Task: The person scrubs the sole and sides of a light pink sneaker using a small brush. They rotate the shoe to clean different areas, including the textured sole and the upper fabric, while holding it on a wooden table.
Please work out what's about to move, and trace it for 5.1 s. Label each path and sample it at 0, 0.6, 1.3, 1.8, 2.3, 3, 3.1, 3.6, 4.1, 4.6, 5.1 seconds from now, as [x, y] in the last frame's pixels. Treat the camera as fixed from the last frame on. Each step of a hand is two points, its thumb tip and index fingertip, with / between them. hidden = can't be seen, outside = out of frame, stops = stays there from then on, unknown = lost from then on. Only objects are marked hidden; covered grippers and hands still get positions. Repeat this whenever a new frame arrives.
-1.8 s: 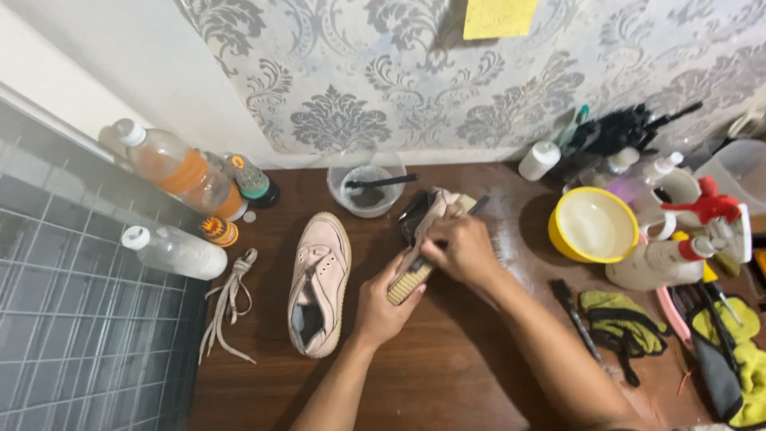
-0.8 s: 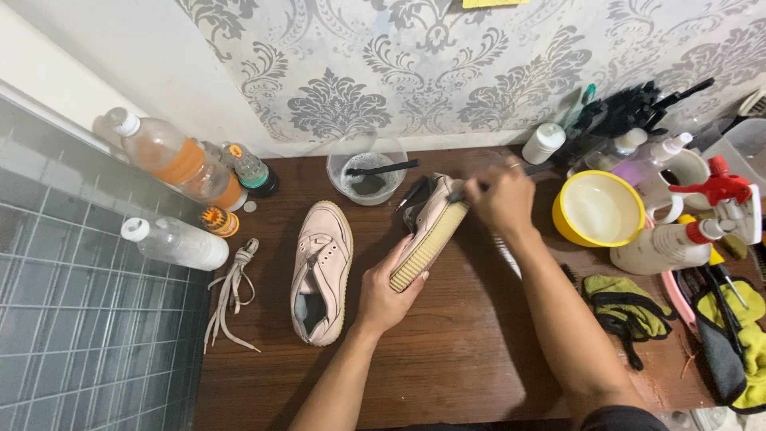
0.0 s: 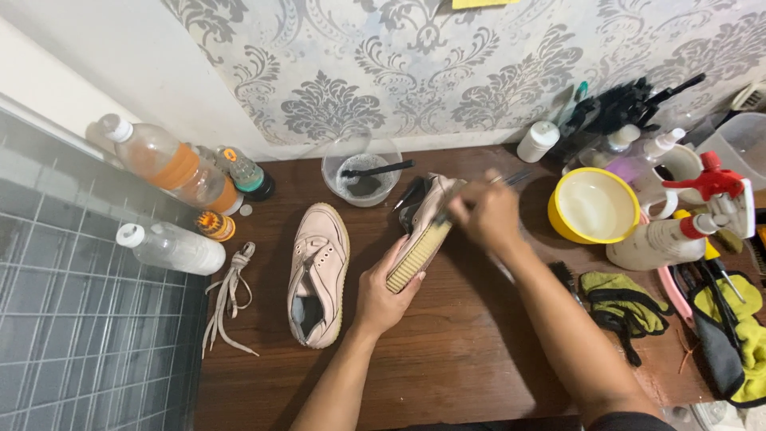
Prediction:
small black scrubbing brush: [481, 198] [504, 181] [479, 203] [501, 189] [504, 183] [468, 211] [502, 185] [501, 184] [498, 187] [491, 195] [475, 201]
right hand: [449, 201]/[456, 207] [470, 186]/[475, 194] [444, 198]/[453, 208] [474, 186]/[480, 192] [477, 180]/[484, 192] [439, 215]/[447, 222] [474, 182]/[478, 188] [475, 179]/[481, 187] [467, 186]/[472, 193] [460, 194]/[466, 201] [441, 202]/[446, 208]

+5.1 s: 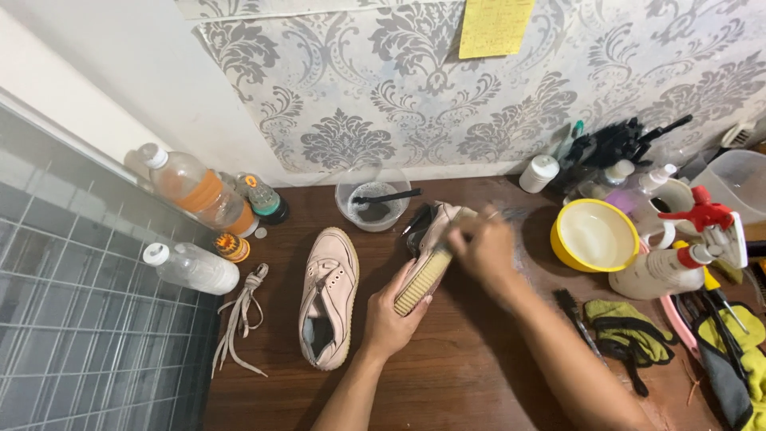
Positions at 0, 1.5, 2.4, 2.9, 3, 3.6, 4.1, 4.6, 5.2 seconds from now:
small black scrubbing brush: [479, 230] [467, 238] [479, 228] [506, 213] [495, 221] [461, 249] [470, 243] [494, 220] [492, 218]
right hand: [447, 230]/[451, 236] [437, 242]/[444, 253] [464, 219]/[452, 234] [479, 205]/[487, 218] [468, 222]/[464, 224] [431, 252]/[439, 264] [452, 239]/[444, 252] [468, 216]/[469, 222] [455, 217]/[465, 226]

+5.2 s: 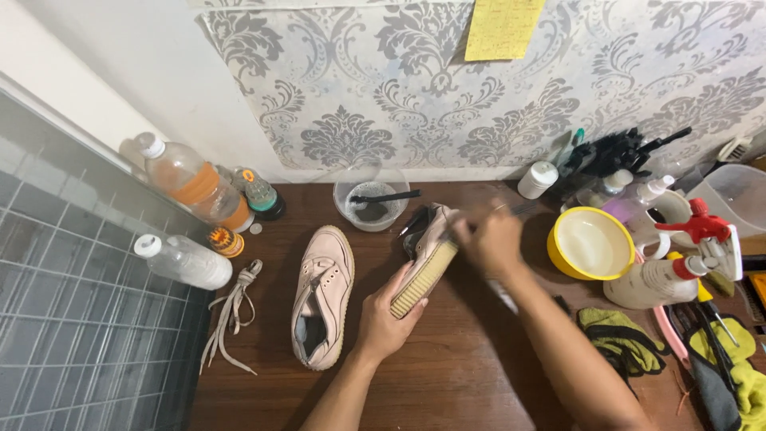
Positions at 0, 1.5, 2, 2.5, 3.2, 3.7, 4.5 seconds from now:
light pink sneaker: [429, 257] [431, 258] [433, 259] [433, 259] [440, 264] [444, 266] [430, 285]
small black scrubbing brush: [491, 223] [473, 253] [502, 223] [523, 229] [482, 293] [486, 293] [528, 294]
left hand: [424, 302]/[412, 262] [427, 303]/[411, 264] [427, 301]/[415, 261] [426, 305]/[416, 267] [446, 326]/[406, 260] [434, 327]/[408, 268] [393, 305]/[372, 265]
right hand: [454, 220]/[463, 229] [453, 249]/[438, 263] [473, 219]/[477, 223] [490, 223]/[497, 233] [458, 298]/[468, 294] [461, 297]/[472, 289] [520, 293]/[517, 287]

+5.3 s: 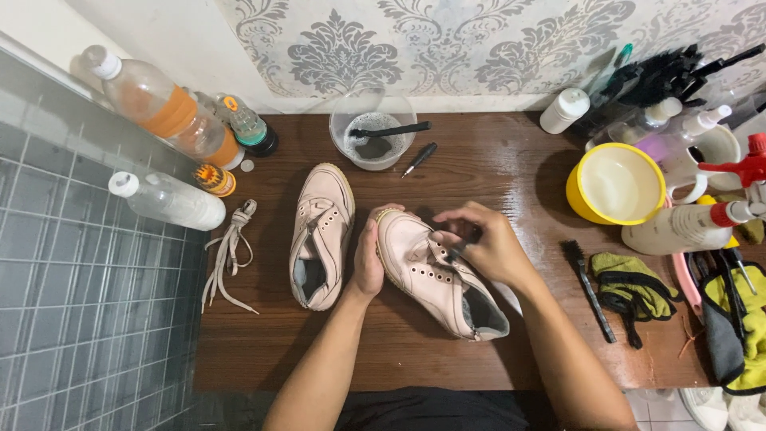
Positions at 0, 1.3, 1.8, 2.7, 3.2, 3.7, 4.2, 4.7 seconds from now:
light pink sneaker: [439, 274] [433, 284] [437, 278] [446, 276] [445, 271] [449, 240] [457, 238] [458, 237]
small black scrubbing brush: [464, 253] [466, 253] [469, 245] [481, 242] [523, 230] [541, 259] stops
olive green cloth with black trim: [633, 287] [633, 287] [633, 287] [633, 287] [633, 287] [633, 287] [627, 281] [654, 291]
left hand: [370, 219]/[405, 207] [426, 248]/[405, 209] [420, 239]/[400, 205] [420, 242]/[398, 213] [415, 237]/[388, 213] [409, 234]/[375, 232] [402, 234]/[399, 237] [402, 239]/[395, 249]
right hand: [438, 240]/[438, 222] [431, 237]/[430, 234] [439, 230]/[439, 228] [453, 237]/[458, 236] [500, 228]/[505, 227] [592, 263]/[597, 248] [653, 281]/[649, 279] [706, 296]/[718, 289]

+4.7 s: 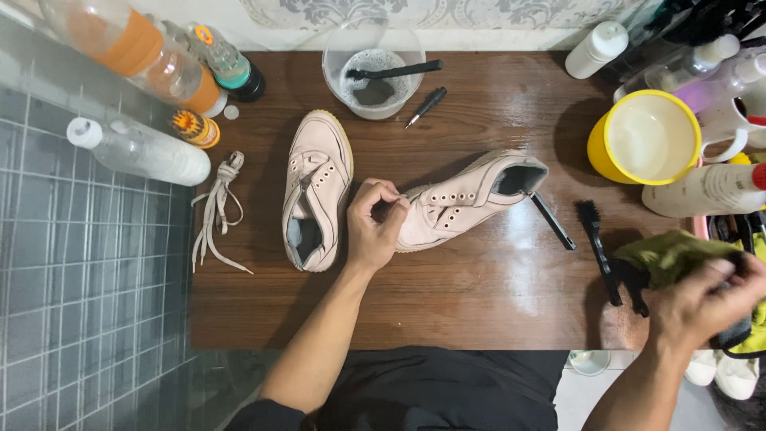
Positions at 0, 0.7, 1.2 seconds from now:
light pink sneaker: [467, 199] [484, 190] [483, 194]
olive green cloth with black trim: [673, 259] [475, 209] [461, 208]
left hand: [405, 201]/[397, 211] [421, 217]/[414, 221] [423, 211]/[416, 217]
right hand: [728, 264]/[741, 258] [456, 225]/[455, 220] [445, 226]/[439, 217]

